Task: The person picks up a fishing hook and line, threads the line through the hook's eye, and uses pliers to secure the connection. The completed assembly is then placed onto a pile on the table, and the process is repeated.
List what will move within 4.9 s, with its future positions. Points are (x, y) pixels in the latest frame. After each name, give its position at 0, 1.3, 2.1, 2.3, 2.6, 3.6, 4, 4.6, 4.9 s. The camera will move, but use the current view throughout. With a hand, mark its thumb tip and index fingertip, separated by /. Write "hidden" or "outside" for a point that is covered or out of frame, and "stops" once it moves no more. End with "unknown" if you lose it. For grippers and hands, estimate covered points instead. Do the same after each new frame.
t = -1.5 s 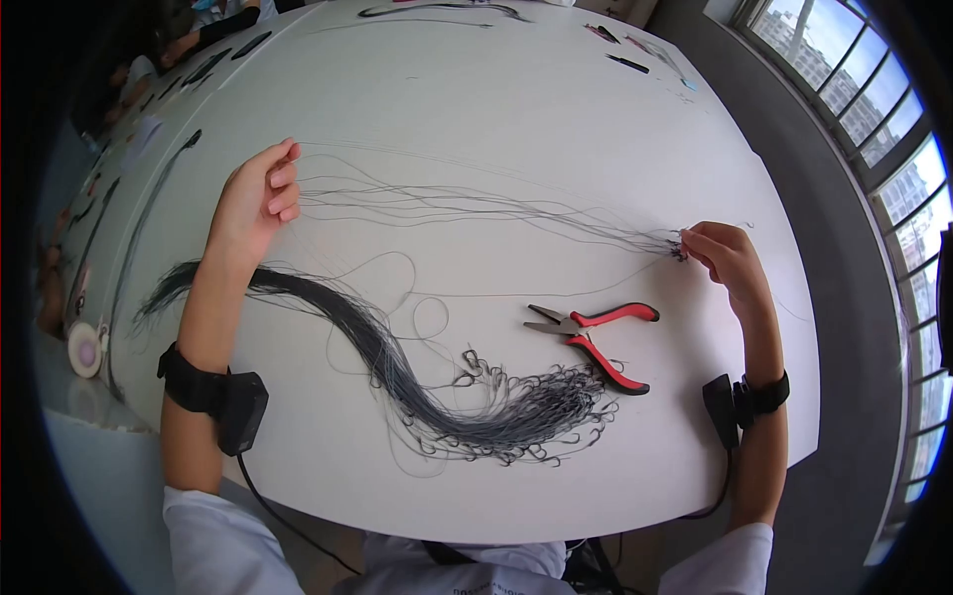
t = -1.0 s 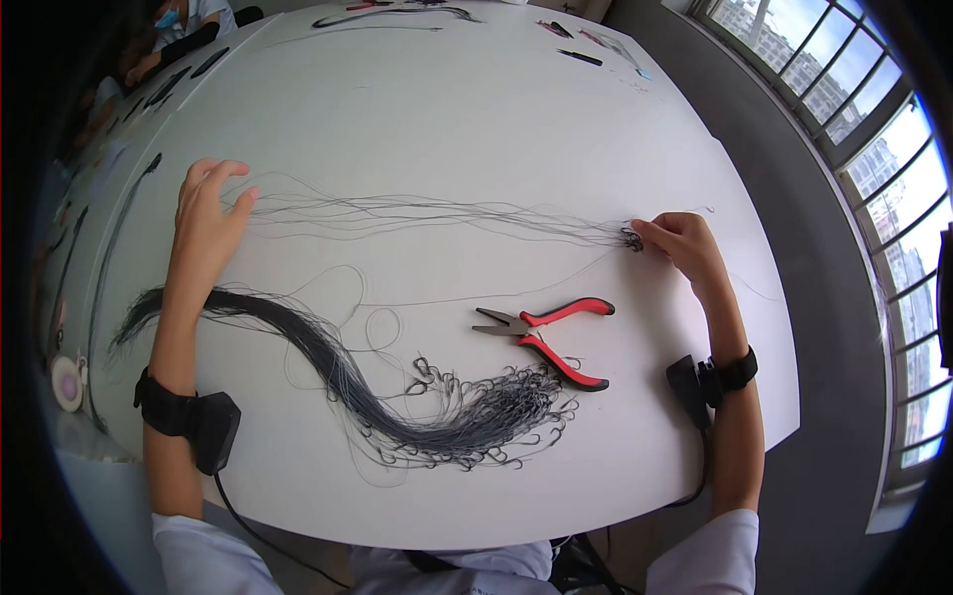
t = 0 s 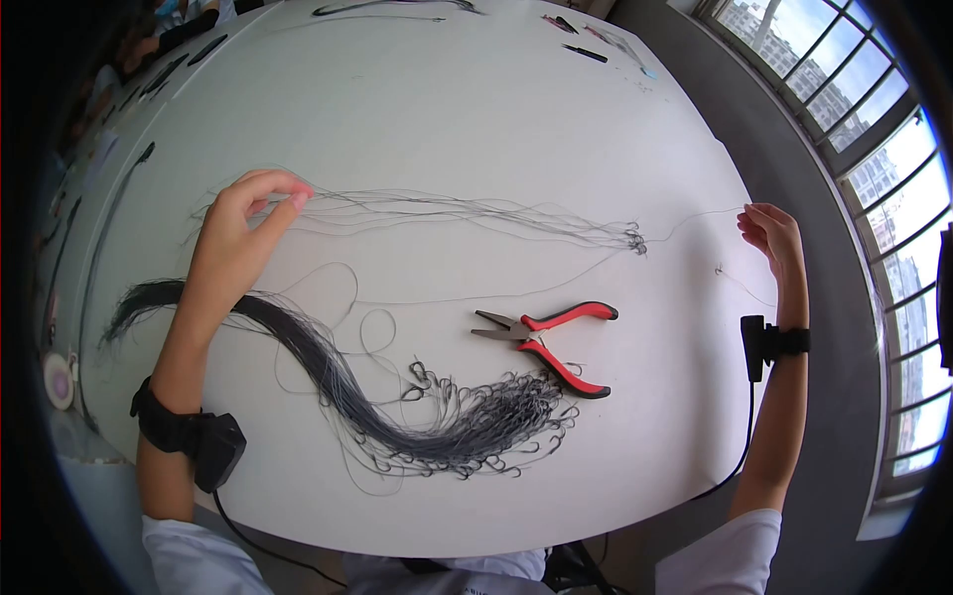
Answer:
fishing hook with line: (744, 208) (714, 278) (714, 273) stops
fishing hook with line: hidden hidden (412, 371) (411, 373) (429, 385) (456, 367) (466, 375) (472, 368) (474, 376)
left hand: (299, 198)/(302, 195) (349, 249)/(356, 245) (397, 363)/(393, 354) (396, 371)/(387, 370) (416, 378)/(412, 372) (424, 378)/(430, 373) (444, 379)/(452, 370) (449, 381)/(459, 371) (454, 388)/(463, 377)
right hand: (749, 204)/(744, 207) (722, 279)/(726, 275) (726, 278)/(723, 277) (723, 280)/(723, 281) (710, 262)/(708, 266) (491, 370)/(474, 354) (497, 379)/(486, 362) (503, 365)/(486, 359) (501, 371)/(485, 356)

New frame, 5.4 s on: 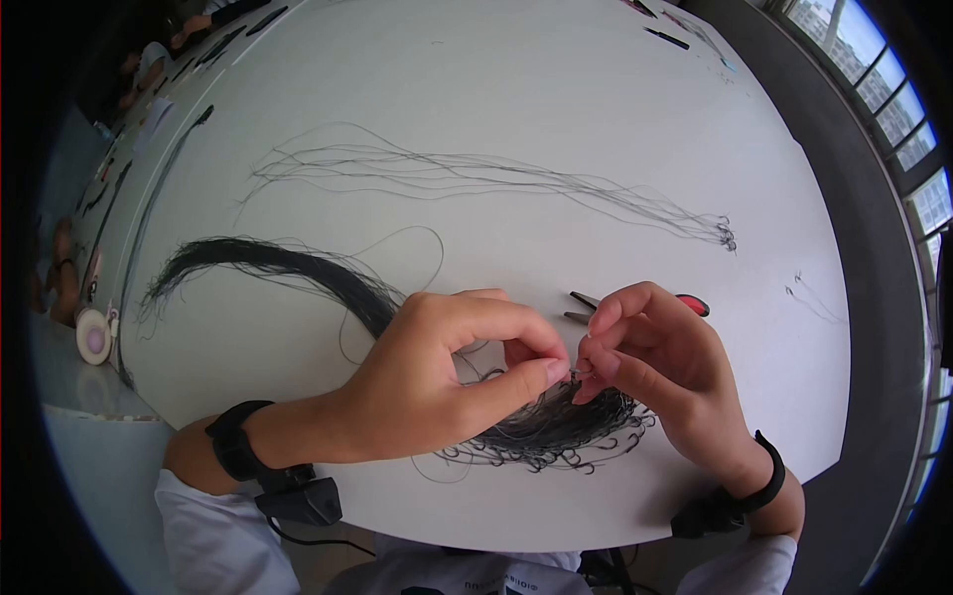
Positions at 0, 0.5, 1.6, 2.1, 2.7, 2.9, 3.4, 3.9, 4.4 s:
fishing hook with line: (578, 369) (576, 368) hidden (798, 297) (793, 294) stops
fishing hook with line: hidden hidden hidden hidden hidden (527, 371) (556, 375) (566, 322) (625, 288)
left hand: (541, 376)/(551, 373) (545, 371)/(552, 378) (517, 312)/(513, 318) (503, 298)/(508, 301) (531, 340)/(532, 332) (518, 355)/(518, 347) (532, 374)/(534, 364) (547, 337)/(547, 340) (557, 329)/(573, 331)
right hand: (604, 354)/(595, 330) (601, 375)/(591, 369) unknown

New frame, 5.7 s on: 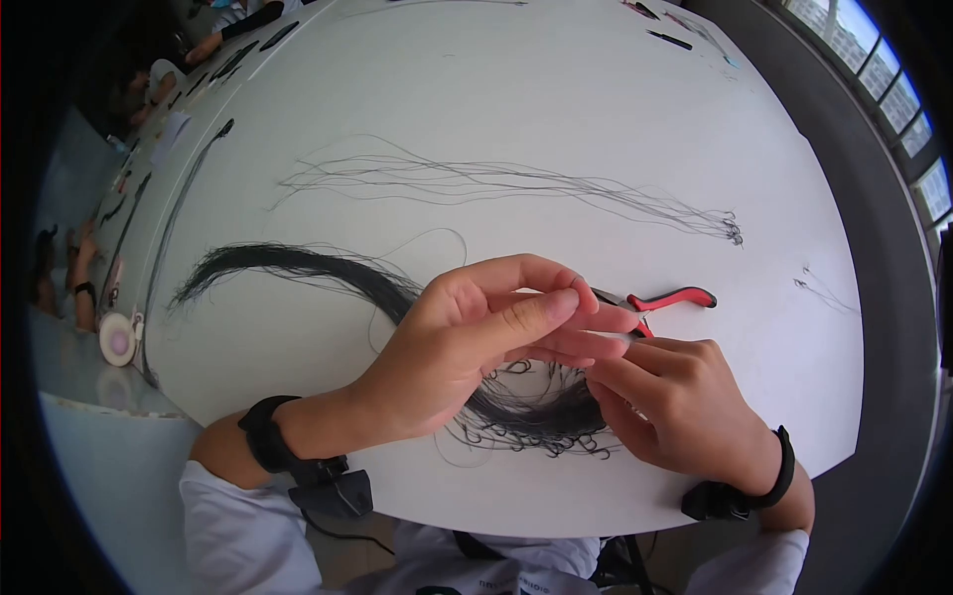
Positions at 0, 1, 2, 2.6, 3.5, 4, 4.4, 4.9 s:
fishing hook with line: (585, 350) (611, 367) (601, 368) (601, 374) (569, 309) (568, 293) (581, 307) (578, 298)
left hand: (562, 295)/(590, 316) (580, 382)/(595, 386) (574, 381)/(584, 371) (570, 380)/(582, 370) (536, 314)/(544, 301) (531, 301)/(544, 288) (545, 313)/(556, 308) (544, 304)/(553, 303)
right hand: (612, 392)/(618, 383) (647, 361)/(642, 359) (610, 360)/(623, 393) (610, 357)/(617, 391) (665, 345)/(673, 318) (627, 349)/(659, 337) (619, 354)/(648, 353) (627, 348)/(652, 352)

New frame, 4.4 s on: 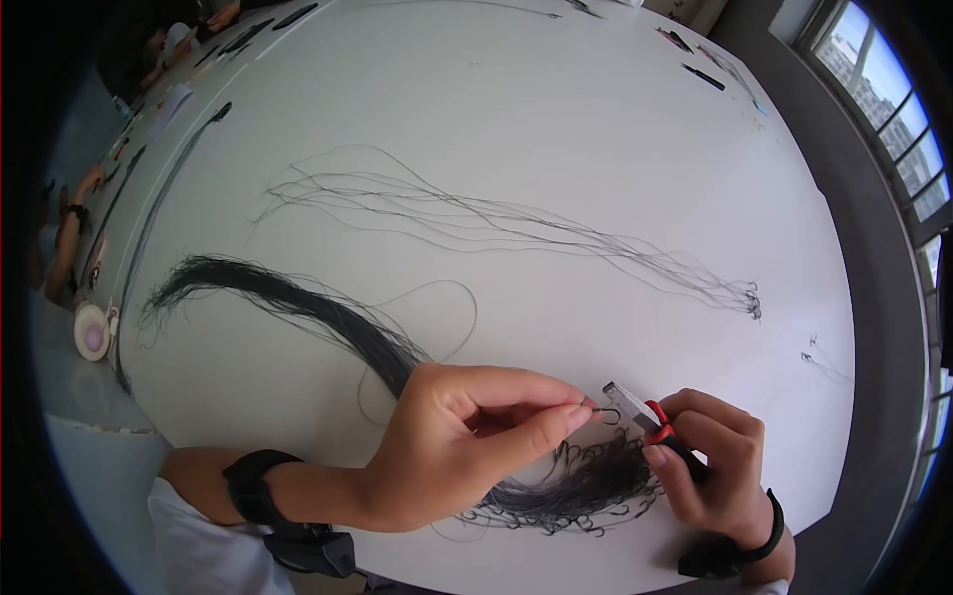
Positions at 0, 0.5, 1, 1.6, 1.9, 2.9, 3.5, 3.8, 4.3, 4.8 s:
red-handled pliers: (655, 425) (655, 418) (666, 406) (649, 386) stops
fishing hook with line: (609, 414) (607, 403) (596, 423) (623, 470) (621, 485) (873, 308) (785, 315) (753, 297) hidden hidden
left hand: (570, 418)/(580, 408) (569, 408)/(577, 402) (559, 422)/(571, 416) (568, 465)/(601, 461) (574, 482)/(604, 477) (375, 162)/(387, 200) (286, 117)/(287, 151) (306, 156)/(296, 139) (526, 459)/(513, 440) (522, 445)/(508, 435)
right hand: (635, 450)/(664, 450) (642, 443)/(667, 447) (649, 444)/(671, 439) (631, 492)/(623, 482) (636, 492)/(620, 497) (852, 292)/(841, 318) (775, 298)/(769, 319) (757, 300)/(756, 319) (688, 377)/(690, 377) (591, 448)/(587, 443)

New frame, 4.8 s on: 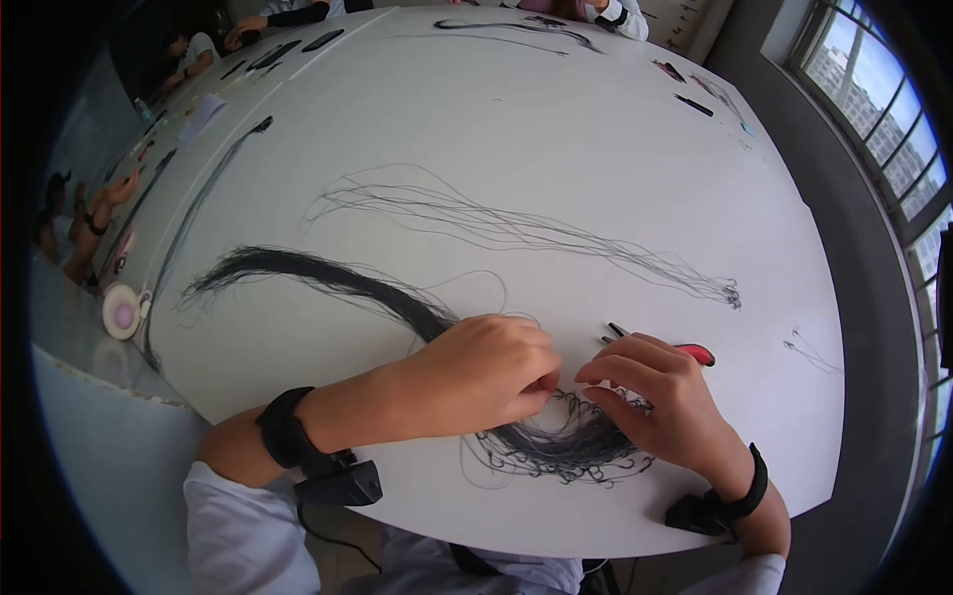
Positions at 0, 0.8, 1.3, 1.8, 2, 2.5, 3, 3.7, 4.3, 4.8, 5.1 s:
fishing hook with line: (788, 344) (788, 344) (788, 344) (788, 344) (788, 344) (788, 344) (793, 349) (829, 359) (750, 490) (324, 318) (235, 279)
left hand: (544, 392)/(533, 384) (556, 382)/(549, 377) (557, 381)/(549, 378) (557, 378)/(549, 375) (556, 376)/(551, 373) (559, 359)/(558, 360) (558, 360)/(558, 362) (552, 349)/(550, 351) (595, 393)/(608, 368) (267, 289)/(405, 281) (187, 335)/(284, 316)
right hand: (598, 392)/(595, 384) (802, 345)/(802, 341) (803, 339)/(803, 338) (797, 344)/(796, 341) (799, 348)/(798, 343) (801, 350)/(800, 351) (800, 354)/(800, 350) (839, 349)/(840, 350) (765, 491)/(765, 495) (316, 336)/(320, 313) (216, 273)/(224, 273)

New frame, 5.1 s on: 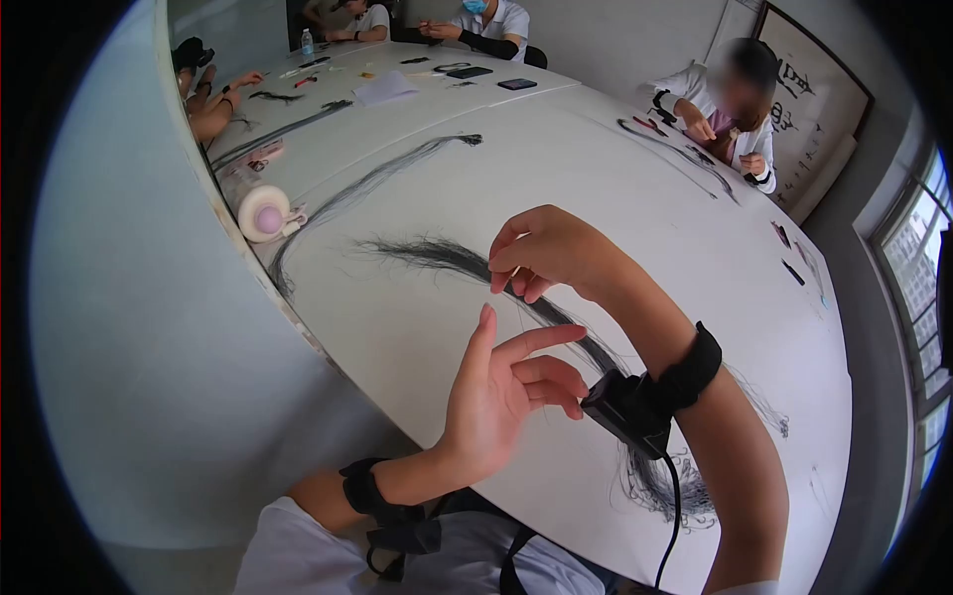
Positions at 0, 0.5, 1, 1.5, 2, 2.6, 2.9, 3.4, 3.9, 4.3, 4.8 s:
fishing hook with line: (493, 275) (356, 194) (354, 195) (346, 199) (321, 144) hidden hidden hidden hidden hidden hidden
left hand: (482, 305)/(577, 335) (371, 306)/(397, 317) (386, 317)/(407, 340) (399, 328)/(418, 346) (384, 320)/(366, 273) (418, 328)/(378, 275) (431, 337)/(408, 278) (655, 466)/(674, 455) (687, 448)/(687, 439) (678, 445)/(679, 438) (679, 447)/(682, 439)
right hand: (498, 263)/(496, 267) (348, 197)/(344, 209) (351, 200)/(351, 206) (346, 195)/(347, 198) (322, 135)/(323, 138) (361, 145)/(354, 154) (420, 118)/(418, 141) (782, 474)/(777, 488) (733, 458)/(734, 454) (697, 450)/(704, 443) (699, 456)/(705, 448)

